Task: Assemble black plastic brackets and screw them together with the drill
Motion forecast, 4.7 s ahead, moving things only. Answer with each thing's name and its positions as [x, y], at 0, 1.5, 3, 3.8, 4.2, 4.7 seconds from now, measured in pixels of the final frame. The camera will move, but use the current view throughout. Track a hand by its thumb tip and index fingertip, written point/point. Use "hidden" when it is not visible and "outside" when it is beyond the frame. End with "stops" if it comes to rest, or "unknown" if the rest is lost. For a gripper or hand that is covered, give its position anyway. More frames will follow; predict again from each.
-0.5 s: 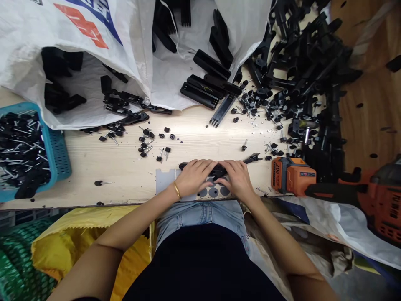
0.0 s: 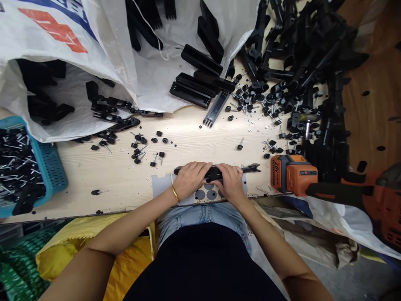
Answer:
black folding bracket assembly: [214, 173] [216, 171] [206, 172] [209, 170] [213, 165] [215, 174]
left hand: [210, 177]/[212, 163] [210, 180]/[217, 162] [177, 173]/[183, 168] [176, 169]/[182, 165] [193, 169]/[199, 158] [209, 194]/[206, 183]
right hand: [212, 178]/[215, 164] [224, 168]/[221, 159] [218, 176]/[212, 166] [221, 175]/[218, 165] [225, 171]/[227, 157] [219, 157]/[213, 170]

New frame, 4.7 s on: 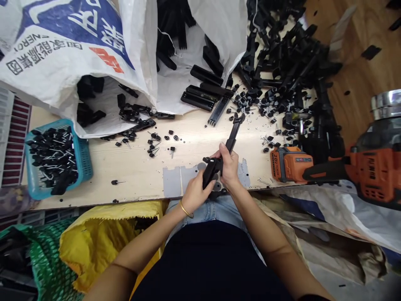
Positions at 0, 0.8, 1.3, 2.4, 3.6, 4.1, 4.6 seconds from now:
black folding bracket assembly: [219, 161] [217, 167] [218, 172] [218, 171] [217, 162] [208, 116] [205, 117]
black plastic channel housing: [218, 110] [218, 110] [218, 110] [218, 110] [218, 110] [243, 105] [227, 155]
left hand: [214, 180]/[211, 172] [206, 164]/[218, 169] [210, 171]/[216, 166] [202, 179]/[206, 167] [218, 168]/[219, 156] [223, 127]/[221, 110] [157, 136]/[158, 128]
right hand: [222, 141]/[217, 156] [221, 148]/[217, 162] [218, 154]/[214, 168] [230, 171]/[233, 165] [213, 121]/[211, 121] [244, 110]/[249, 109] [236, 151]/[233, 153]

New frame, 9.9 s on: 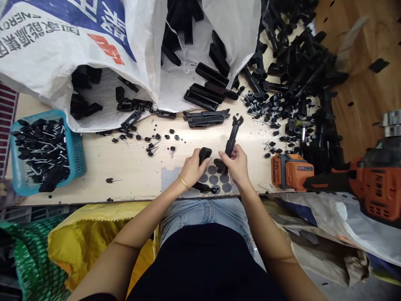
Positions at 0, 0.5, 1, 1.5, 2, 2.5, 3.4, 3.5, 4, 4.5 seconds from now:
black plastic channel housing: [203, 156] [210, 168] [210, 171] [216, 182] [216, 188] [215, 176] [204, 160] stops
black ball-end link: [206, 188] [209, 201] [211, 204] [222, 214] [224, 219] [211, 206] [190, 170] [190, 170] [190, 170] [191, 175]
black forked bracket arm: [231, 140] [235, 145] [230, 144] [236, 148] [235, 150] [244, 154] [230, 169] [230, 169] [236, 168] [238, 166]
black-headed thumb screw: hidden hidden hidden hidden hidden hidden [243, 145] [235, 156] hidden hidden
left hand: [207, 159]/[204, 153] [214, 174]/[214, 165] [212, 176]/[210, 167] [219, 191]/[218, 185] [213, 198]/[216, 191] [213, 185]/[214, 181] [174, 151]/[173, 146] [174, 151]/[174, 146] [184, 151]/[183, 146] [188, 163]/[192, 157]
right hand: [218, 151]/[226, 153] [225, 149]/[219, 157] [219, 151]/[214, 161] [227, 154]/[227, 166] [228, 156]/[227, 171] [233, 155]/[231, 168] [241, 145]/[242, 140] [234, 158]/[234, 153] [225, 163]/[221, 163] [224, 172]/[223, 157]

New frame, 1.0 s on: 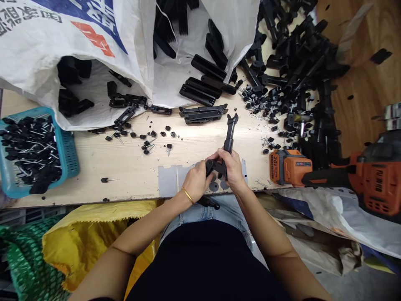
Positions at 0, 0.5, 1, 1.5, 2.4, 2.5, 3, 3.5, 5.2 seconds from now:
black plastic channel housing: [209, 169] [214, 180] [215, 185] [214, 174] [203, 157] [203, 157] [202, 157] [203, 159] [209, 186]
black ball-end link: [209, 202] [221, 212] [222, 217] [210, 204] [188, 167] [188, 167] [188, 168] [189, 172] [209, 178]
black forked bracket arm: [229, 140] [235, 145] [234, 147] [243, 151] [229, 166] [229, 166] [235, 166] [237, 163] [230, 180]
black-headed thumb screw: hidden hidden hidden hidden [242, 141] [233, 153] hidden hidden hidden
left hand: [210, 174]/[209, 165] [217, 189]/[217, 183] [212, 195]/[215, 189] [212, 182]/[213, 178] [171, 148]/[170, 143] [171, 148]/[172, 144] [182, 149]/[180, 143] [186, 161]/[190, 155] [219, 192]/[220, 162]
right hand: [218, 149]/[213, 158] [226, 151]/[225, 163] [226, 154]/[226, 168] [231, 152]/[229, 165] [240, 142]/[241, 137] [232, 155]/[232, 150] [224, 161]/[219, 160] [222, 170]/[221, 155] unknown

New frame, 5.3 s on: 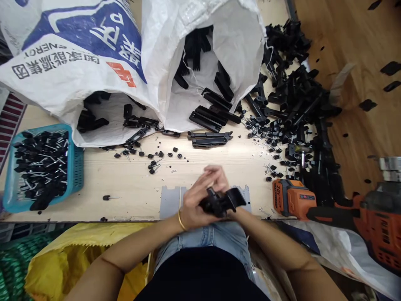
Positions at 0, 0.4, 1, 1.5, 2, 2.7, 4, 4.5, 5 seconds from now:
black plastic channel housing: [216, 203] [214, 159] [209, 159] stops
black forked bracket arm: [233, 199] [213, 153] stops
black plastic channel housing: [226, 114] [232, 111] [231, 190] [217, 188] [223, 190] stops
black ball-end link: [137, 136] [137, 136] [137, 140] [195, 186] [209, 191] [213, 190] [216, 186] stops
left hand: [227, 210]/[228, 186] [227, 170]/[228, 152] [139, 142]/[135, 140] [198, 185]/[196, 170] [211, 192]/[212, 180] [215, 189]/[216, 182] [214, 187]/[215, 179] [216, 189]/[217, 182] [219, 188]/[222, 181]

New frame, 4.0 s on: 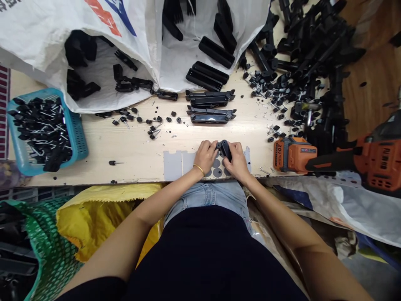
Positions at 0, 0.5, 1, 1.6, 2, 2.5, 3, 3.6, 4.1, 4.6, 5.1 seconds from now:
black plastic channel housing: [226, 150] [227, 147] [228, 139] [231, 137] [216, 142] [214, 143] [207, 146] [214, 149] [216, 152] [219, 157] [220, 156]
black ball-end link: [218, 146] [218, 146] [219, 142] [222, 143] [198, 140] [197, 141] [193, 142] [193, 166] [217, 192] [221, 198] [221, 197]
black forked bracket arm: hidden hidden hidden hidden hidden [329, 49] [244, 148] [247, 138] [242, 127] [243, 132] [248, 131]
black forked bracket arm: hidden hidden hidden hidden hidden [347, 36] [321, 73] stops
left hand: [217, 147]/[218, 141] [218, 149]/[219, 143] [221, 147]/[224, 142] [222, 147]/[225, 141] [202, 142]/[206, 135] [198, 142]/[201, 135] [196, 143]/[196, 132] [207, 154]/[210, 150] [217, 164]/[218, 162] [218, 170]/[216, 166] [218, 168]/[217, 160]
right hand: [226, 158]/[223, 142] [226, 158]/[223, 141] [226, 159]/[223, 141] [226, 160]/[224, 141] [254, 114]/[255, 103] [324, 68]/[328, 56] [256, 129]/[258, 121] [235, 142]/[240, 150] [232, 132]/[232, 149] [233, 137]/[233, 154] [236, 138]/[235, 155]

